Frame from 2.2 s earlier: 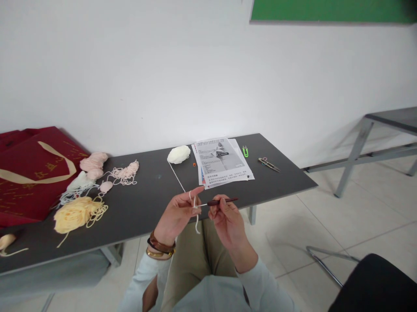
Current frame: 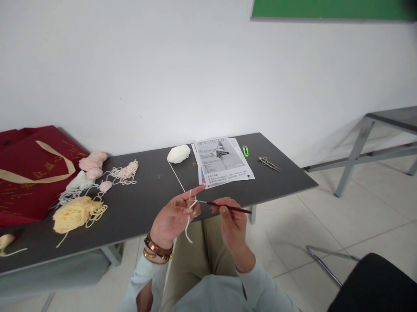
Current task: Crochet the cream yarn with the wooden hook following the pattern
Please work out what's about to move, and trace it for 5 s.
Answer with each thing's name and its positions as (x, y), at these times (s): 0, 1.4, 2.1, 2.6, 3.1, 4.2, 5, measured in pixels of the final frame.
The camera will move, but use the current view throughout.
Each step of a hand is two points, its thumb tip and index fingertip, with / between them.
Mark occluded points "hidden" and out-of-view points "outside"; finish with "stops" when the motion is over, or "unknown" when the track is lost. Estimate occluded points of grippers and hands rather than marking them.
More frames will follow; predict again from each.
wooden-handled crochet hook: (223, 206) (217, 199) (219, 198) (218, 199) (221, 215) (216, 200) (217, 199)
cream yarn strand with crochet stitches: (191, 208) (199, 209) (200, 201) (198, 206) (192, 209) (195, 206) (198, 206)
left hand: (191, 212)/(203, 188) (205, 215)/(203, 183) (205, 203)/(204, 191) (205, 205)/(200, 185) (196, 207)/(202, 190) (199, 208)/(202, 189) (204, 207)/(202, 184)
right hand: (222, 206)/(218, 203) (220, 196)/(215, 196) (220, 195)/(216, 195) (218, 197)/(215, 196) (214, 212)/(209, 208) (219, 197)/(216, 197) (218, 195)/(214, 196)

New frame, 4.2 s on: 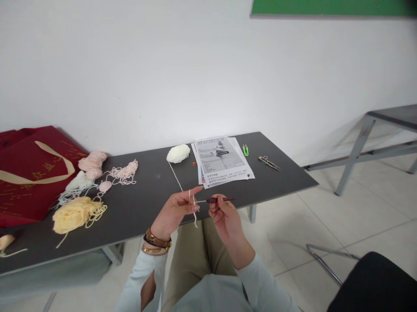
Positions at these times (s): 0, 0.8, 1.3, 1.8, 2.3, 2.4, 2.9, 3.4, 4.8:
wooden-handled crochet hook: (216, 200) (216, 199) (216, 199) (218, 201) (218, 215) (220, 209) (223, 205) (222, 201) (216, 201)
left hand: (199, 208)/(202, 189) (204, 207)/(202, 184) (204, 209)/(202, 183) (203, 206)/(198, 185) (194, 209)/(201, 187) (194, 209)/(201, 186) (191, 208)/(199, 185) (189, 208)/(198, 188) (204, 209)/(203, 189)
right hand: (219, 197)/(216, 197) (218, 195)/(214, 196) (218, 196)/(213, 196) (216, 200)/(212, 197) (212, 211)/(208, 208) (214, 209)/(210, 206) (223, 204)/(219, 203) (226, 198)/(222, 199) (215, 198)/(214, 197)

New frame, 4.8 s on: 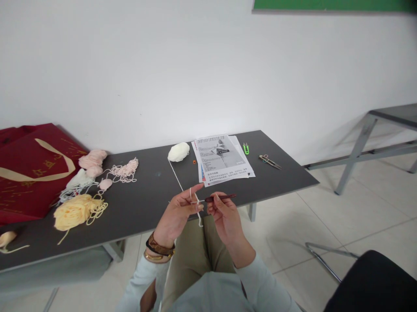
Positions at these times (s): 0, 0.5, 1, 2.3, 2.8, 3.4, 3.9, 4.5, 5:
wooden-handled crochet hook: (216, 198) (218, 195) (221, 197) (219, 197) (217, 199) (218, 196) (223, 196) (227, 196) (230, 198)
cream yarn strand with crochet stitches: (198, 205) (200, 205) (200, 207) (199, 206) (200, 209) (202, 213) stops
left hand: (204, 207)/(204, 187) (205, 208)/(205, 189) (206, 208)/(204, 185) (205, 208)/(205, 190) (206, 208)/(204, 191) (208, 214)/(209, 190) (210, 217)/(211, 191) stops
right hand: (216, 196)/(215, 195) (218, 194)/(218, 192) (222, 195)/(222, 194) (219, 194)/(217, 194) (218, 196)/(216, 195) (221, 193)/(218, 195) (227, 191)/(224, 193) (229, 192)/(227, 194) (230, 197)/(228, 198)

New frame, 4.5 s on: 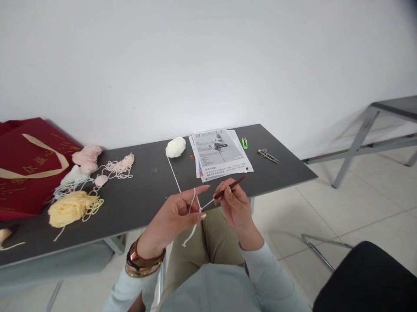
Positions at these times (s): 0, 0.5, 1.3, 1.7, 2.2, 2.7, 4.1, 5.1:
wooden-handled crochet hook: (223, 192) (227, 194) (220, 224) (221, 227) (220, 225) (238, 197) (221, 216) (223, 197)
cream yarn strand with crochet stitches: (199, 211) (199, 212) (197, 205) (197, 206) (199, 201) (197, 206) (194, 202) (186, 205)
left hand: (207, 214)/(209, 187) (206, 213)/(208, 187) (197, 202)/(189, 176) (199, 203)/(193, 174) (202, 197)/(192, 172) (202, 207)/(205, 182) (196, 206)/(203, 181) (186, 208)/(200, 183)
right hand: (226, 188)/(224, 190) (227, 193)/(224, 194) (213, 222)/(210, 216) (214, 224)/(209, 218) (215, 219)/(207, 210) (233, 197)/(229, 196) (215, 214)/(208, 210) (222, 197)/(220, 195)

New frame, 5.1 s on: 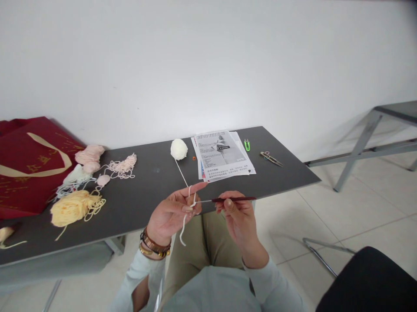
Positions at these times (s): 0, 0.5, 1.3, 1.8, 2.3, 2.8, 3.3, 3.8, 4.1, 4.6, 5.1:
wooden-handled crochet hook: (227, 199) (230, 200) (216, 194) (217, 194) (224, 195) (230, 195) (234, 198) (234, 200) (234, 201) (228, 204) (226, 227)
cream yarn strand with crochet stitches: (190, 207) (189, 210) (200, 205) (203, 210) (205, 215) (205, 215) (205, 216) (205, 215) (204, 215) (203, 210) (205, 204)
left hand: (190, 210)/(204, 185) (188, 213)/(205, 189) (206, 208)/(208, 184) (209, 212)/(212, 186) (211, 217)/(215, 190) (212, 218)/(216, 190) (211, 218)/(216, 191) (210, 218)/(216, 191) (209, 219)/(216, 191) (209, 212)/(212, 186) (205, 202)/(198, 177)
right hand: (226, 200)/(224, 197) (227, 201)/(225, 202) (215, 191)/(212, 192) (219, 188)/(216, 192) (227, 191)/(225, 193) (233, 191)/(230, 194) (236, 194)/(232, 195) (236, 197)/(233, 198) (235, 199)/(232, 199) (228, 203)/(225, 202) (216, 224)/(215, 217)

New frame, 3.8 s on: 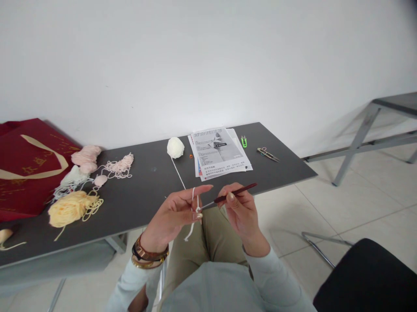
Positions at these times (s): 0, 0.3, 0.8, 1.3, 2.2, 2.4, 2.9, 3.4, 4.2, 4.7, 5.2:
wooden-handled crochet hook: (227, 196) (227, 197) (221, 201) (219, 223) (233, 195) (231, 197) (231, 197) (222, 196) (218, 228) (227, 205) (227, 202)
cream yarn strand with crochet stitches: (198, 211) (197, 212) (196, 207) (198, 201) (196, 207) (196, 208) (197, 211) (198, 208) (198, 201) (192, 205) (188, 209)
left hand: (204, 214)/(210, 188) (202, 215)/(210, 188) (202, 209)/(206, 183) (199, 199)/(192, 174) (199, 207)/(204, 182) (199, 209)/(204, 182) (201, 213)/(208, 184) (202, 206)/(207, 186) (200, 199)/(191, 172) (191, 209)/(204, 178) (186, 212)/(204, 182)
right hand: (229, 194)/(226, 194) (228, 195)/(226, 196) (221, 199)/(218, 198) (211, 220)/(208, 213) (231, 192)/(226, 192) (232, 194)/(228, 193) (233, 193)/(230, 193) (225, 190)/(220, 193) (212, 220)/(205, 210) (223, 206)/(221, 201) (227, 202)/(225, 199)

